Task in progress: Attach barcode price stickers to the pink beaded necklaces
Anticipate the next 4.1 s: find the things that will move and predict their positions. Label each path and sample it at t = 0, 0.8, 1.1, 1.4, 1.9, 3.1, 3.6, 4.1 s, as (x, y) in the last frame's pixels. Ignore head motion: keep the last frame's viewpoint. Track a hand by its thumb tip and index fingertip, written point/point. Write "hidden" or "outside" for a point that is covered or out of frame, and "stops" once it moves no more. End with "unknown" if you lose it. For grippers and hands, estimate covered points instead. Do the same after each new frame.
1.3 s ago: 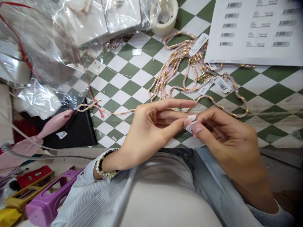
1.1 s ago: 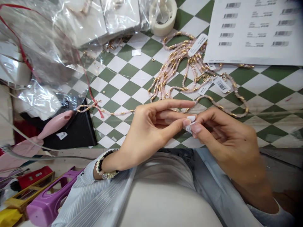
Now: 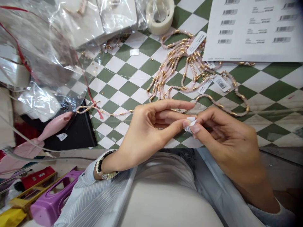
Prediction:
pink and gold beaded necklace: (122, 114) (122, 114) (122, 114) (122, 114) (121, 115) (110, 120) (115, 118) (115, 118)
white barcode price sticker: (190, 124) (190, 123) (190, 123) (190, 123) (187, 126) (188, 123) (200, 115) (196, 130)
left hand: (206, 123)/(197, 106) (207, 126)/(198, 106) (206, 126)/(199, 106) (204, 117)/(198, 103) (205, 115)/(197, 99) (201, 118)/(193, 90) (200, 139)/(192, 140) (195, 136)/(191, 137)
right hand: (189, 122)/(197, 131) (189, 122)/(200, 133) (189, 122)/(198, 132) (188, 120)/(198, 131) (187, 121)/(196, 129) (179, 129)/(180, 130) (188, 124)/(198, 132) (185, 135)/(190, 136)

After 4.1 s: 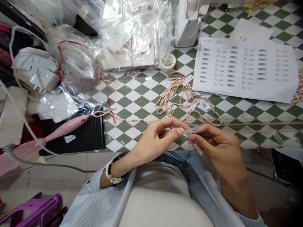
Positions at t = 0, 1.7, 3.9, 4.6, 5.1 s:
pink and gold beaded necklace: (134, 120) (183, 125) (198, 131) (197, 130) (195, 130)
white barcode price sticker: (193, 130) (232, 120) stops
left hand: (194, 131)/(190, 135) (189, 152)/(207, 147) (248, 132)/(253, 130) (236, 126)/(236, 129) (238, 125)/(235, 129)
right hand: (186, 134)/(189, 136) (190, 156)/(207, 129) (237, 142)/(252, 135) (245, 131)/(244, 126) (243, 128)/(241, 124)

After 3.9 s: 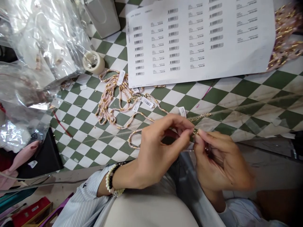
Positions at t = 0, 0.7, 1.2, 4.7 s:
left hand: (189, 128)/(192, 125) (182, 121)/(184, 123) (183, 119)/(184, 123) (42, 135)/(36, 122)
right hand: (192, 138)/(196, 131) (195, 124)/(189, 119) (194, 121)/(187, 117) (139, 126)/(144, 108)

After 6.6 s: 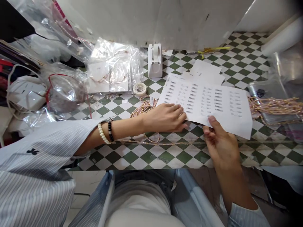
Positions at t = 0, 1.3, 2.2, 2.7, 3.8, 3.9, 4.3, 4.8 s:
pink and gold beaded necklace: (151, 143) (151, 143) (151, 143) (151, 143) (142, 142) (141, 142) (134, 141) (128, 140)
white barcode price sticker: hidden hidden (177, 106) (177, 148) (175, 135) (175, 137) (177, 140) (173, 140)
sheet of barcode stickers: (205, 105) (218, 106) (200, 95) stops
right hand: (207, 115)/(209, 117) (201, 118)/(207, 115) (215, 131)/(213, 129) (177, 154)/(180, 149) (183, 132)/(180, 139) (180, 134)/(179, 142) (176, 139)/(183, 154) (171, 142)/(180, 153)

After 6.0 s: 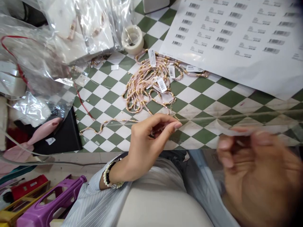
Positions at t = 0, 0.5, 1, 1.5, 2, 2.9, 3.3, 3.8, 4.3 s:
pink and gold beaded necklace: (130, 121) (129, 121) (127, 123) (124, 121) (129, 120) (126, 119) stops
white barcode price sticker: (239, 131) (192, 131) (179, 134) hidden hidden (158, 123) (160, 125) stops
left hand: (181, 124)/(179, 128) (197, 134)/(190, 135) (192, 149)/(181, 141) (164, 128)/(171, 119) (164, 143)/(167, 147) (156, 139)/(154, 137) (158, 137)/(153, 136) (158, 138)/(152, 138) (155, 133)/(153, 131)
right hand: (237, 121)/(196, 136) (204, 132)/(197, 137) (200, 151)/(196, 135) unknown

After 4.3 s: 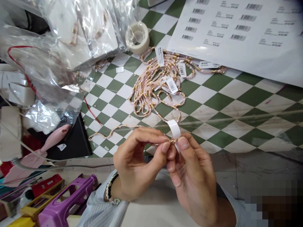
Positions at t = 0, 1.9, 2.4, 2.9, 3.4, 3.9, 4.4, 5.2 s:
pink and gold beaded necklace: (135, 127) (121, 127) (119, 127) (114, 128) (116, 127) (118, 127) (120, 128) (122, 128)
white barcode price sticker: (175, 134) (177, 140) (178, 140) (177, 129) (180, 129) (184, 130) (185, 131) (188, 132)
left hand: (170, 142)/(168, 141) (179, 130)/(183, 138) (175, 127)/(181, 124) (177, 129)/(180, 121) (185, 130)/(183, 123) (185, 131)/(185, 125) (182, 129)/(184, 125) (186, 131)/(192, 127)
right hand: (180, 135)/(176, 148) (189, 148)/(183, 155) (193, 151)/(179, 150) unknown

